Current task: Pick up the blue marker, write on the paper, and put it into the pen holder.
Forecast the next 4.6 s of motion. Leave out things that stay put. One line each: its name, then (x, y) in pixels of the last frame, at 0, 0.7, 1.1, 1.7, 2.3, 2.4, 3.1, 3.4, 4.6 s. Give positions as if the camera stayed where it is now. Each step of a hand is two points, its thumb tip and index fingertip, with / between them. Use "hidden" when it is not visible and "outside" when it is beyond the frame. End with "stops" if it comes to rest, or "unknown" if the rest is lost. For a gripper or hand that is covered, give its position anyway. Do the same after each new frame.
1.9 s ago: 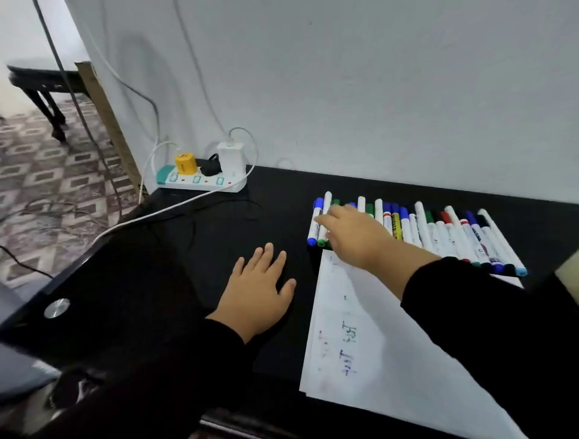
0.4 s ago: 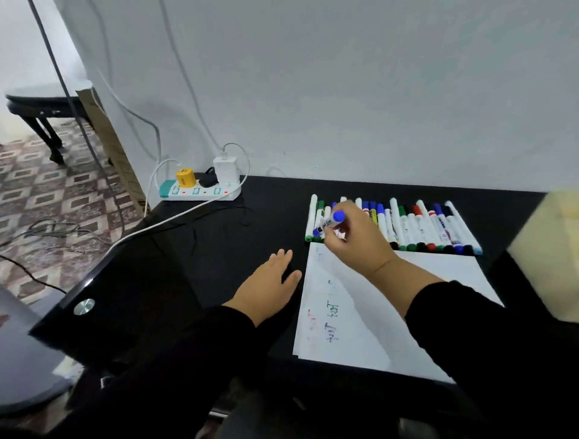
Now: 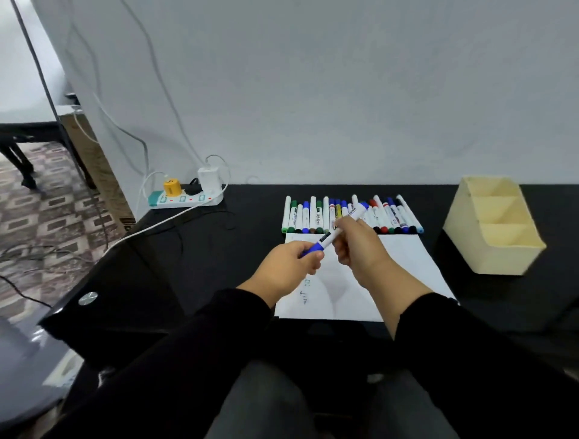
white marker with blue cap: (335, 233) (339, 219) (334, 212) (328, 217) (319, 227) (317, 227) (321, 227) (323, 226) (334, 220)
left hand: (321, 249)/(323, 254) (320, 236)/(311, 252) (299, 233)/(291, 242) (283, 262)/(281, 252) stops
right hand: (336, 221)/(335, 229) (330, 213)/(334, 223) (329, 208)/(329, 215) (303, 219)/(310, 221) (305, 223)/(314, 230) (302, 223)/(311, 230) (309, 227)/(317, 231) (312, 227)/(319, 230) (321, 217)/(327, 220)

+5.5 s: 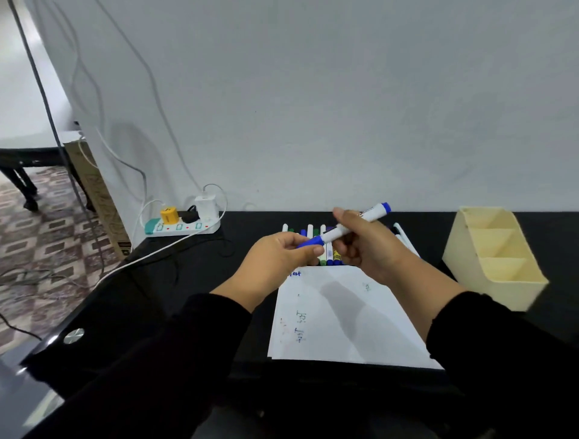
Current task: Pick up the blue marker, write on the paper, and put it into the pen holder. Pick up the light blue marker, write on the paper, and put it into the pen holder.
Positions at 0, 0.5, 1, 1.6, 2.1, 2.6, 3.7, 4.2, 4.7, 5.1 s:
white marker with blue cap: (346, 226) (355, 231) (339, 246) (454, 243) (483, 233) (464, 236) hidden (463, 247) stops
left hand: (323, 247)/(320, 244) (325, 247)/(331, 247) (306, 270)/(291, 247) (287, 305)/(270, 283) stops
right hand: (330, 210)/(344, 231) (345, 229)/(349, 230) (329, 236)/(332, 245) (448, 255)/(469, 230) (472, 245)/(482, 239) (458, 247)/(467, 254) (425, 234)/(436, 226) (408, 260)/(418, 253) (412, 265)/(420, 261) (416, 253)/(423, 252)

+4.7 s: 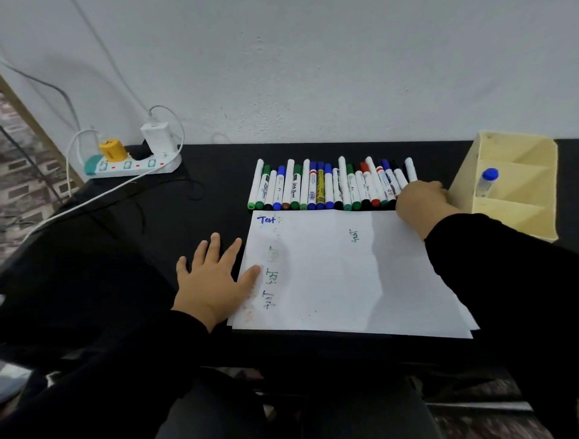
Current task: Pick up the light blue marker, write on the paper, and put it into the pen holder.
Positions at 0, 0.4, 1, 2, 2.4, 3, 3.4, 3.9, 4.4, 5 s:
white marker with light blue end: (413, 176) (413, 169) (362, 193) (304, 205) (327, 190) (298, 199) (296, 204) (298, 205) (302, 204) (308, 204)
left hand: (256, 261)/(237, 233) (255, 261)/(237, 233) (246, 235)/(229, 213) (271, 233)/(279, 250) (227, 236)/(231, 238) (221, 244)/(224, 235) (232, 250)/(236, 242) (233, 245)/(239, 243) (236, 246)/(240, 239) (235, 246)/(239, 238)
right hand: (412, 208)/(422, 203) (419, 193)/(427, 192) (386, 176)/(371, 189) (285, 192)/(294, 207) (306, 183)/(306, 196) (273, 198)/(283, 210) (272, 203)/(284, 214) (278, 209)/(289, 215) (284, 208)/(293, 214) (291, 205)/(297, 212)

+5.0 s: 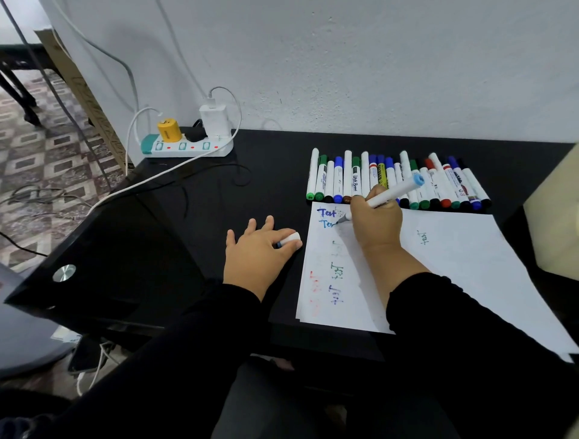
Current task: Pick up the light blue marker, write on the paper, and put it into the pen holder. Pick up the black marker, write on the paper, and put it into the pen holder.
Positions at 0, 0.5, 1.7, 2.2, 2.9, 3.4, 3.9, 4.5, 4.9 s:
white marker with light blue end: (383, 198) (386, 190) (499, 177) (486, 180) outside outside outside stops
left hand: (298, 237)/(300, 229) (298, 238)/(300, 230) (408, 201)/(409, 209) (360, 197)/(343, 178) (312, 248)/(283, 222) stops
right hand: (359, 198)/(370, 206) (358, 193)/(363, 197) (424, 162)/(462, 187) (444, 156)/(441, 174) (562, 204)/outside outside (570, 200)/outside (487, 198)/(494, 195) (478, 210)/(486, 198)

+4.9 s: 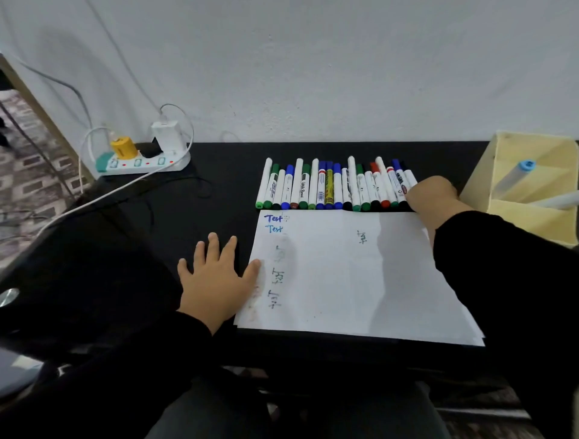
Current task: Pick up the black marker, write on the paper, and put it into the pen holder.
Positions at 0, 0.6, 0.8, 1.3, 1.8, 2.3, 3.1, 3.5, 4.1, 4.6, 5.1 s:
white marker with black cap: (413, 182) (405, 184) (385, 202) (338, 241) (319, 234) (304, 226) (348, 199) (324, 209) (297, 217) stops
left hand: (255, 255)/(230, 231) (254, 256)/(228, 234) (245, 250)/(222, 232) (293, 253)/(292, 230) (289, 260)/(285, 267) (280, 252)/(283, 266) (248, 228)/(247, 220) (214, 243)/(208, 229) (231, 230)/(228, 215) (235, 230)/(235, 216) (237, 258)/(237, 242)
right hand: (414, 209)/(423, 197) (407, 196)/(406, 198) (398, 203)/(389, 213) (365, 206)/(347, 219) (281, 213)/(303, 244) (284, 220)/(292, 233) (333, 196)/(334, 203) (296, 206)/(300, 214) (281, 214)/(295, 223) (285, 214)/(297, 221) (282, 215)/(293, 224)

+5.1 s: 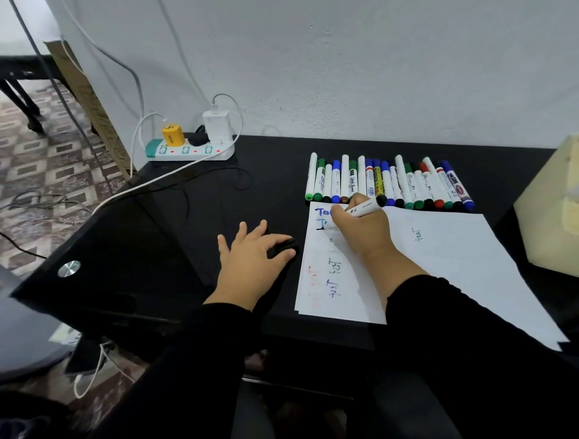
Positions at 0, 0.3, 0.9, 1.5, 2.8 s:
white marker with black cap: (357, 211) (359, 212) (363, 211) (368, 209) (451, 168)
left hand: (293, 246)/(290, 231) (294, 244)/(292, 231) (294, 244)/(292, 229) (294, 244)/(292, 230) (394, 200)/(394, 199)
right hand: (339, 206)/(353, 215) (340, 213)/(356, 216) (347, 212)/(361, 217) (351, 213)/(364, 215) (407, 164)/(445, 175)

